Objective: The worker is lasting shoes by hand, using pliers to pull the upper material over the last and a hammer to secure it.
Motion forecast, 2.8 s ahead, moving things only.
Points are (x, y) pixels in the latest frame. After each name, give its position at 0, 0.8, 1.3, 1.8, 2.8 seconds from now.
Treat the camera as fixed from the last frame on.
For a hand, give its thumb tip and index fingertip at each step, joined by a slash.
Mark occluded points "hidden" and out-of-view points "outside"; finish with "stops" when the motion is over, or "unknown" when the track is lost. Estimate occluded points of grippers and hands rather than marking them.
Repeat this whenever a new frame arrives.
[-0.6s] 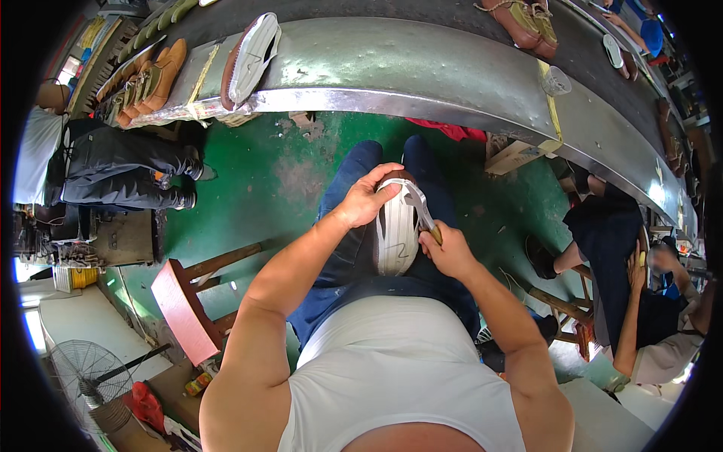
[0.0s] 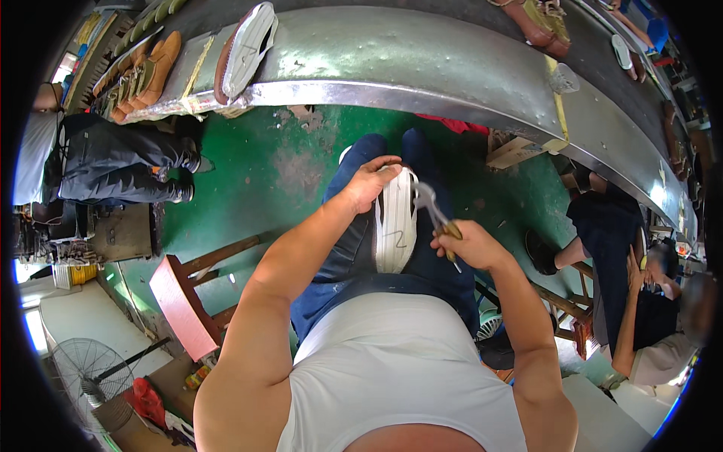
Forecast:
brown shoe on a last with white insole: (394, 219) (390, 206) (341, 238) (338, 250) (352, 235)
metal lasting pliers with hammer head: (437, 217) (468, 202) (406, 211) (400, 339) (393, 230)
left hand: (400, 167)/(403, 160) (388, 174)/(386, 142) (359, 269)/(349, 235) (359, 300)/(361, 294) (367, 264)/(354, 233)
right hand: (436, 231)/(436, 232) (451, 227)/(443, 214) (362, 236)/(369, 206) (366, 289)/(379, 287) (378, 243)/(384, 216)

